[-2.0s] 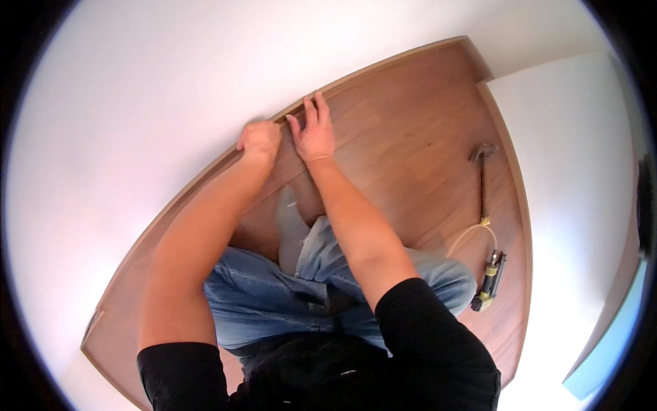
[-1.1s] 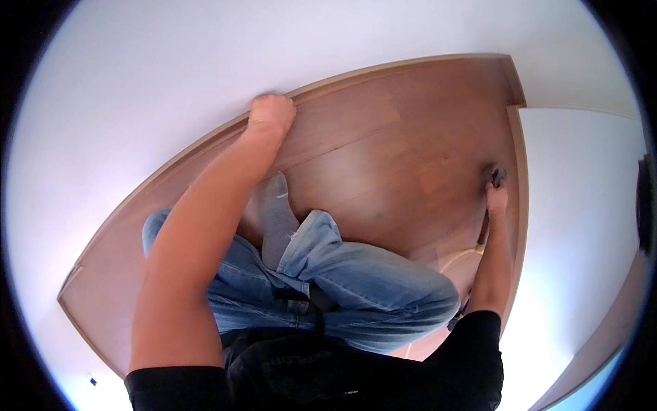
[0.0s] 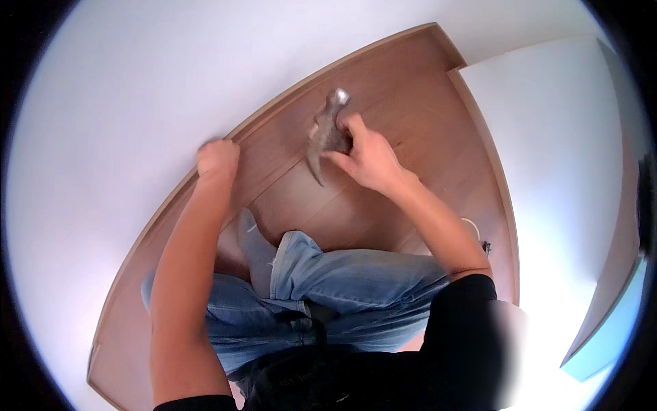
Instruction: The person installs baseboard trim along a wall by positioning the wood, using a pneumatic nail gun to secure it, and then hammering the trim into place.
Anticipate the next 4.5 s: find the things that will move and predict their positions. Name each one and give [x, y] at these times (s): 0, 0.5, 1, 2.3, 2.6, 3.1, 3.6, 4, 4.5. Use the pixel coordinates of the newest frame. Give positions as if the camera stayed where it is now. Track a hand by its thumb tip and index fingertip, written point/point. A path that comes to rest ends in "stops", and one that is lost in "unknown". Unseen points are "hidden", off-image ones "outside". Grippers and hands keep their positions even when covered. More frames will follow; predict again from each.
claw hammer with wooden handle: [339, 139] [393, 150] [395, 143] stops
yellow-green pneumatic nail gun with air hose: [486, 248] [486, 248] [486, 248] [366, 167] [296, 149] [294, 145] [292, 146] [293, 145] [295, 140]
left hand: [226, 156]/[226, 158] [221, 155]/[220, 158] [213, 148]/[209, 153] [241, 146]/[240, 147] [241, 151]/[241, 153] stops
right hand: [331, 153]/[342, 132] [373, 152]/[382, 135] [447, 198]/[458, 185] [354, 178]/[354, 145] [301, 170]/[295, 145] [302, 167]/[294, 143] [303, 165]/[294, 141] [303, 164]/[296, 139] [305, 162]/[298, 138]

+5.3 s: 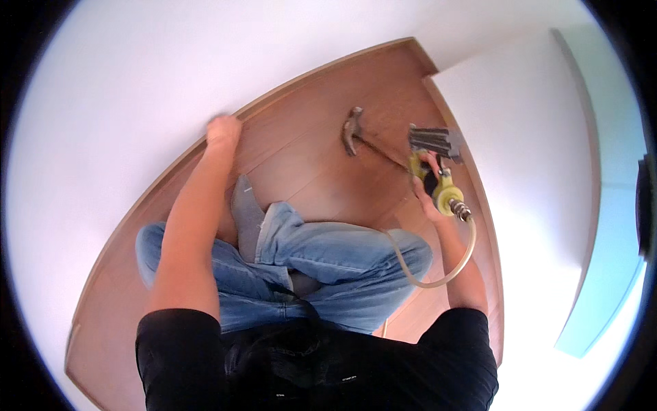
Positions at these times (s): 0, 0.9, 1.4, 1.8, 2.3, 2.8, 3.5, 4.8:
claw hammer with wooden handle: [372, 145] [372, 145] [372, 145] [372, 145] [372, 145] [372, 145] [372, 145] [176, 119]
yellow-green pneumatic nail gun with air hose: [434, 167] [483, 247] [467, 135] [401, 67] [394, 58] [398, 59] [397, 56] [476, 190]
left hand: [231, 128]/[230, 130] [330, 93]/[323, 92] [352, 77]/[340, 77] [350, 79]/[337, 76] [350, 76]/[336, 72] [351, 75]/[337, 72] [351, 76]/[337, 72] [154, 162]/[140, 142]
right hand: [416, 182]/[427, 156] [464, 249]/[481, 236] [448, 140]/[456, 127] [388, 80]/[392, 65] [382, 72]/[384, 58] [385, 72]/[389, 57] [382, 69]/[387, 56] [431, 189]/[449, 160]

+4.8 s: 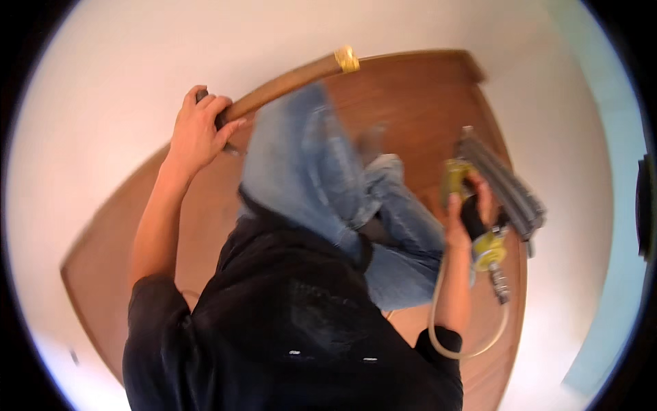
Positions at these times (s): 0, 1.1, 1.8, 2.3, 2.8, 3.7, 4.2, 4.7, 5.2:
claw hammer with wooden handle: [262, 97] [189, 187] [313, 99] [313, 99] [313, 99] [313, 99] [436, 339] [445, 333] outside
yellow-green pneumatic nail gun with air hose: [487, 203] [492, 160] [530, 275] [538, 305] [515, 294] [505, 287] [563, 269] stops
left hand: [237, 126]/[227, 107] [178, 201]/[163, 185] [353, 336]/[343, 338] [472, 402]/[467, 402] [458, 348]/[454, 347] [376, 356]/[379, 349] [331, 382]/[325, 378] [282, 396]/[271, 392] [274, 410]/[256, 403]
right hand: [451, 195]/[470, 174] [462, 188]/[477, 157] [521, 302]/[531, 297] [536, 328]/[543, 328] [517, 303]/[520, 299] [507, 300]/[510, 290] [446, 339]/[439, 337] [445, 337]/[442, 330] outside

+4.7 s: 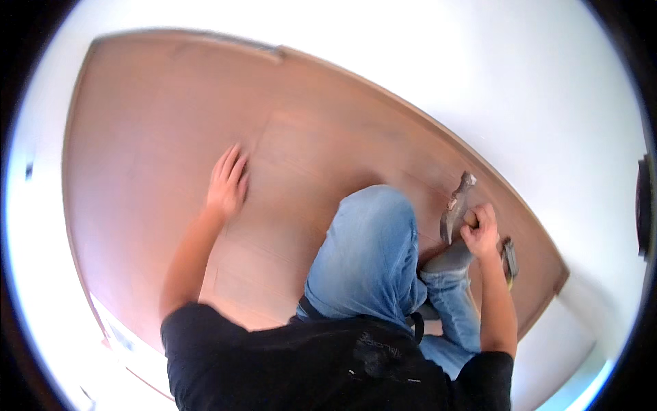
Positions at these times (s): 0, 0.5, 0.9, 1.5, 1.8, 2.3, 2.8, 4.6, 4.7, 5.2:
claw hammer with wooden handle: [465, 214] [568, 147] [597, 284] [549, 387] [586, 308] [517, 82] [476, 77] [496, 147] [501, 181] [526, 231]
left hand: [245, 176]/[245, 156] [236, 161]/[232, 134] [238, 169]/[233, 141] [286, 104]/[286, 98] [366, 99]/[357, 88] [357, 92]/[358, 65] [380, 111]/[374, 79] [351, 103]/[348, 60] [349, 104]/[347, 61] [324, 107]/[342, 64]
right hand: [461, 223]/[466, 206] [528, 161]/[539, 140] [547, 284]/[564, 256] [557, 355]/[559, 342] [571, 245]/[558, 253] [477, 32]/[473, 50] [457, 47]/[453, 64] [457, 124]/[468, 113] [469, 154]/[478, 142] [507, 226]/[511, 215]

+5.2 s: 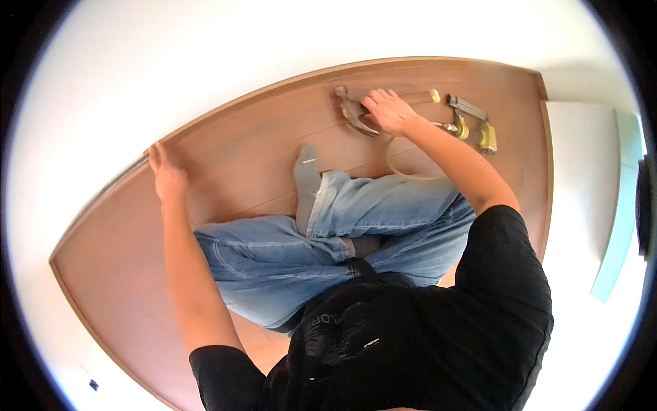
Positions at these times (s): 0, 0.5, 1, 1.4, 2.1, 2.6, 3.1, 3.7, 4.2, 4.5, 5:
yellow-green pneumatic nail gun with air hose: [472, 123] [472, 123] [463, 121] [466, 120] [395, 101] [172, 176] [165, 184] [160, 179] [161, 180] [159, 182] [353, 201]
left hand: [172, 171]/[160, 142] [161, 178]/[148, 149] [164, 178]/[152, 147] [170, 166]/[157, 139] [170, 155]/[161, 134] [170, 169]/[166, 150] [163, 176]/[162, 172] [164, 174]/[161, 173] [162, 173]/[159, 172] [164, 179]/[157, 176] [159, 166]/[146, 151]
right hand: [369, 114]/[366, 103] [397, 108]/[389, 93] [470, 140]/[484, 121] [475, 145]/[484, 123] [372, 137]/[366, 98] [186, 201]/[178, 169] [177, 201]/[171, 172] [178, 198]/[169, 172] [175, 197]/[167, 170] [178, 199]/[166, 173] [319, 221]/[314, 189]

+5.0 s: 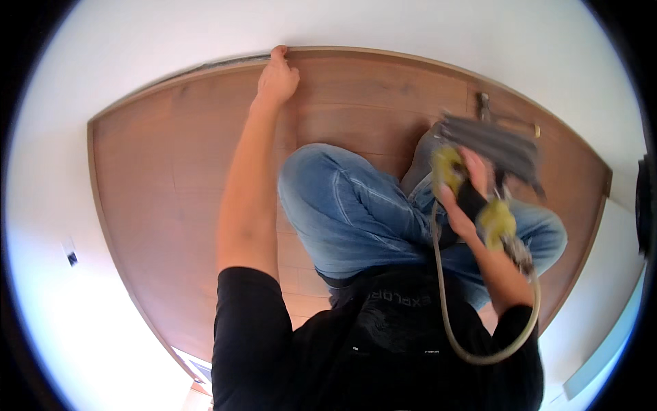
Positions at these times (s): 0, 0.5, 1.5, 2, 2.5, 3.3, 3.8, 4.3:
yellow-green pneumatic nail gun with air hose: [480, 183] [495, 205] [485, 169] [527, 150] [509, 207] [533, 158] stops
left hand: [289, 68]/[280, 49] [284, 48]/[275, 46] [488, 292]/[538, 251] [361, 117]/[373, 71] [201, 224]/[191, 214] [235, 294]/[234, 302] [236, 285]/[233, 297] [235, 286]/[233, 298]
right hand: [445, 185]/[461, 151] [470, 219]/[487, 195] [545, 231]/[550, 212] [553, 211]/[563, 182] [509, 245]/[519, 232] [545, 202]/[564, 186] [128, 193]/[121, 196] [191, 95]/[187, 75]

